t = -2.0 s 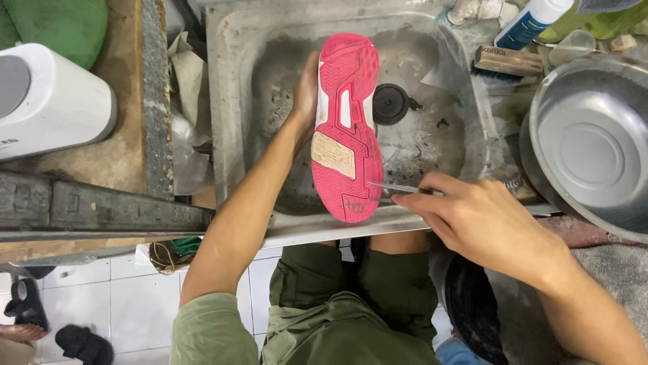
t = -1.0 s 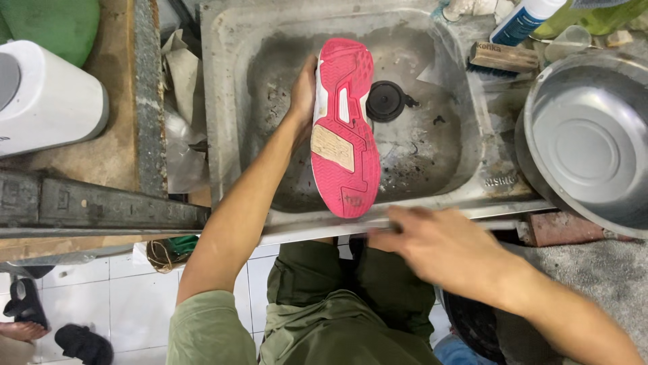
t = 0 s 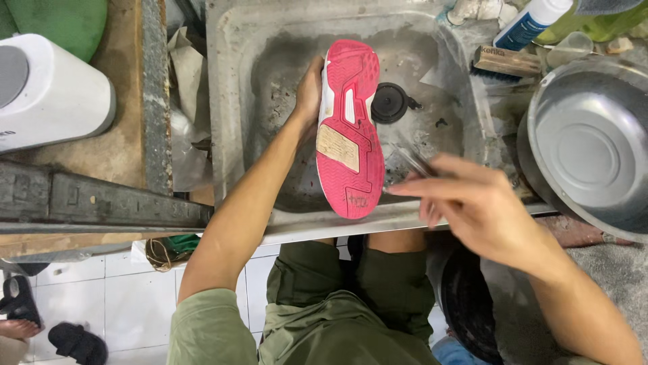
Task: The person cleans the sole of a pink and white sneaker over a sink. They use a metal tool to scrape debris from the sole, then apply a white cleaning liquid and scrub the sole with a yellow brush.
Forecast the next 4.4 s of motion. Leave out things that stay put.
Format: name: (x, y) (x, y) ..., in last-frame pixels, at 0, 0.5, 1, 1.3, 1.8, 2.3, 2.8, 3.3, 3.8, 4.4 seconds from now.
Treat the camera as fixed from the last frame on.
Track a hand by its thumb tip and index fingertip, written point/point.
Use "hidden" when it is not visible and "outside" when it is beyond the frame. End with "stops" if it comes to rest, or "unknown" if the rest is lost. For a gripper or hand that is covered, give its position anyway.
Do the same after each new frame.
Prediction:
long metal tweezers: (421, 166) (402, 170) (453, 180) (424, 203) (437, 222) (437, 217) (435, 214) (426, 176) (457, 164) (442, 198)
left hand: (324, 61)/(332, 76) (326, 61)/(329, 77) (324, 64)/(325, 81) (325, 66)/(323, 82) (324, 67)/(323, 85) (324, 66)/(329, 83) (324, 67)/(329, 87) (327, 66)/(326, 83) (327, 65)/(331, 85) (325, 66)/(332, 86)
right hand: (439, 200)/(398, 198) (416, 165)/(405, 152) (381, 198)/(375, 192) (375, 213)/(364, 205) (374, 219)/(363, 217) (379, 215)/(365, 213) (372, 216)/(360, 211) (368, 200)/(362, 197) (384, 189)/(381, 188) (376, 206)/(368, 206)

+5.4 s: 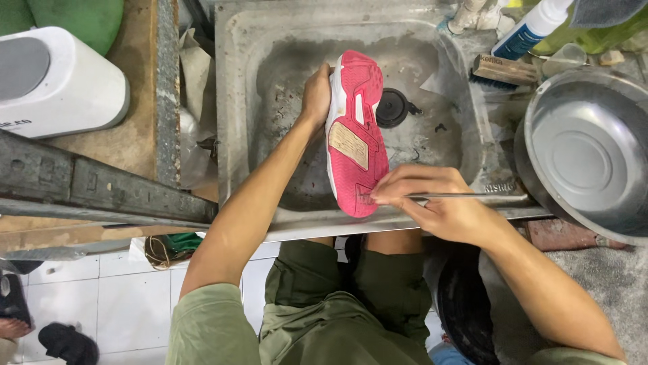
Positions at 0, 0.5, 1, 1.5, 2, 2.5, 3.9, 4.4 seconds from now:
long metal tweezers: (446, 197) (448, 184) (399, 193) (449, 180) (443, 229) (447, 221) (444, 223) (441, 210)
right hand: (386, 204)/(372, 206) (390, 206)/(380, 203) (365, 205)/(357, 199) (378, 200)/(375, 194) (377, 225)/(367, 222) (373, 221)/(381, 224) (373, 221)/(370, 223) (365, 212)/(379, 211)

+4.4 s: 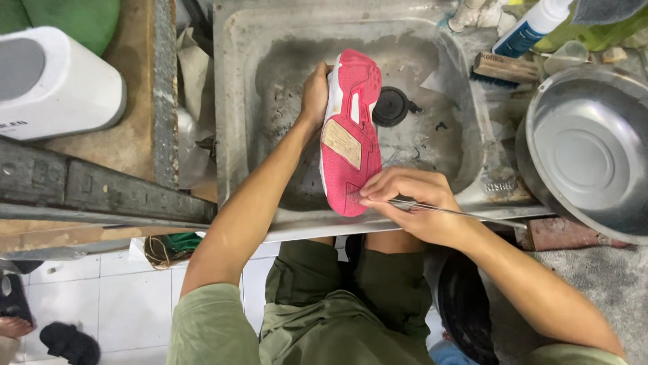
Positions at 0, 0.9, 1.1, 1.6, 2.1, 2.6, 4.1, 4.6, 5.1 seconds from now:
long metal tweezers: (441, 210) (456, 205) (457, 200) (452, 225) (450, 222) (454, 214) (452, 204) (445, 207) (446, 209)
right hand: (364, 212)/(379, 211) (381, 212)/(394, 208) (385, 209)/(397, 206) (385, 222)/(388, 223) (386, 220)/(379, 221) (381, 215)/(390, 216) (381, 213)/(394, 214) (371, 220)/(385, 220) (370, 208)/(379, 213)

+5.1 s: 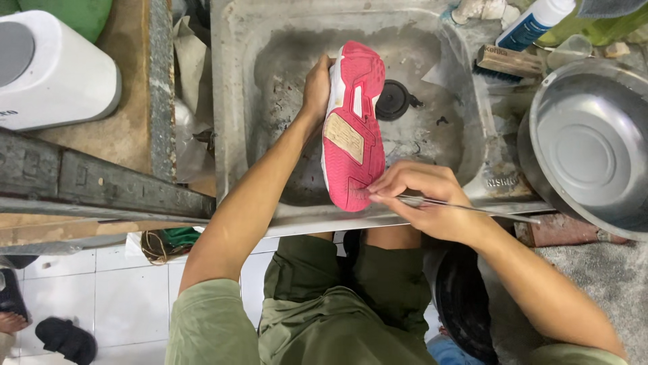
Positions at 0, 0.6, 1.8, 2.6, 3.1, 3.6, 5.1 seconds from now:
right hand: (373, 204)/(383, 209) (376, 205)/(385, 208) (371, 205)/(381, 208) (369, 219)/(374, 223) (377, 210)/(386, 211) (378, 207)/(388, 210) (379, 219)/(386, 219)

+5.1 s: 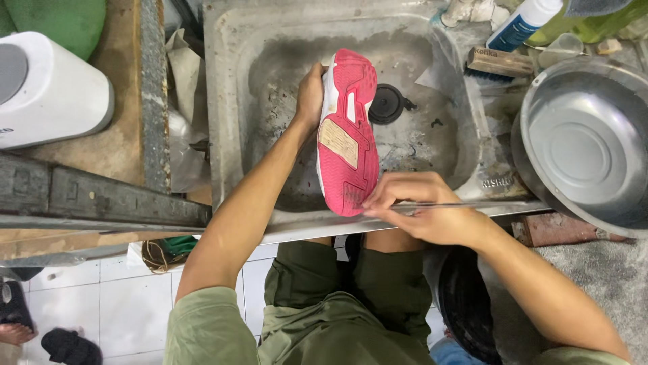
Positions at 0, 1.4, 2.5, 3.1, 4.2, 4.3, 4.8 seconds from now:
long metal tweezers: (437, 205) (439, 203) (439, 193) (439, 174) (436, 207) (440, 198) (441, 200)
right hand: (370, 222)/(377, 223) (365, 213)/(374, 216) (364, 200)/(369, 202) (371, 190)/(387, 190) (359, 217)/(368, 218) (364, 206)/(367, 205) (364, 212)/(372, 215)

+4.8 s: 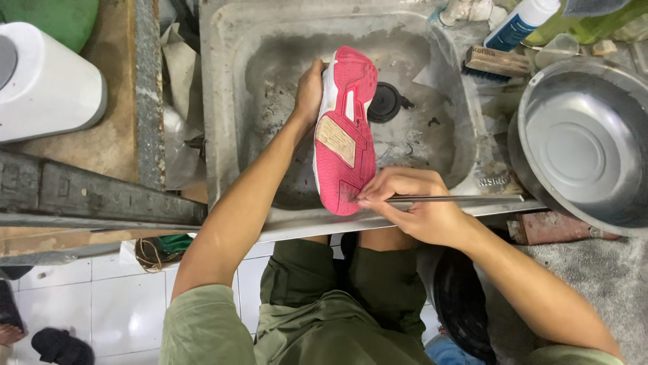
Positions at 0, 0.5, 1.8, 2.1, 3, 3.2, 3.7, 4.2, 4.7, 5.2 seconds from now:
pink and white sneaker: (344, 131) (345, 129) (344, 131) (345, 130) (338, 131) (338, 136) (319, 111) (341, 110) (352, 117) (352, 127)
long metal tweezers: (440, 199) (440, 201) (446, 223) (438, 228) (477, 172) (484, 177) (492, 180) (461, 213) (445, 229) (519, 257)
left hand: (321, 64)/(338, 80) (322, 63)/(339, 77) (321, 66)/(336, 81) (319, 68)/(336, 83) (319, 67)/(324, 83) (332, 68)/(336, 81) (283, 36)/(295, 49) (297, 30)/(324, 21) (313, 36)/(346, 13) (313, 40)/(357, 29)
right hand: (363, 211)/(371, 213) (366, 217)/(377, 219) (373, 215)/(378, 217) (366, 227)/(373, 230) (392, 172)/(406, 179) (394, 181)/(410, 184) (400, 169)/(408, 166) (391, 184)/(408, 176) (397, 179)/(401, 185) (483, 199)/(456, 195)

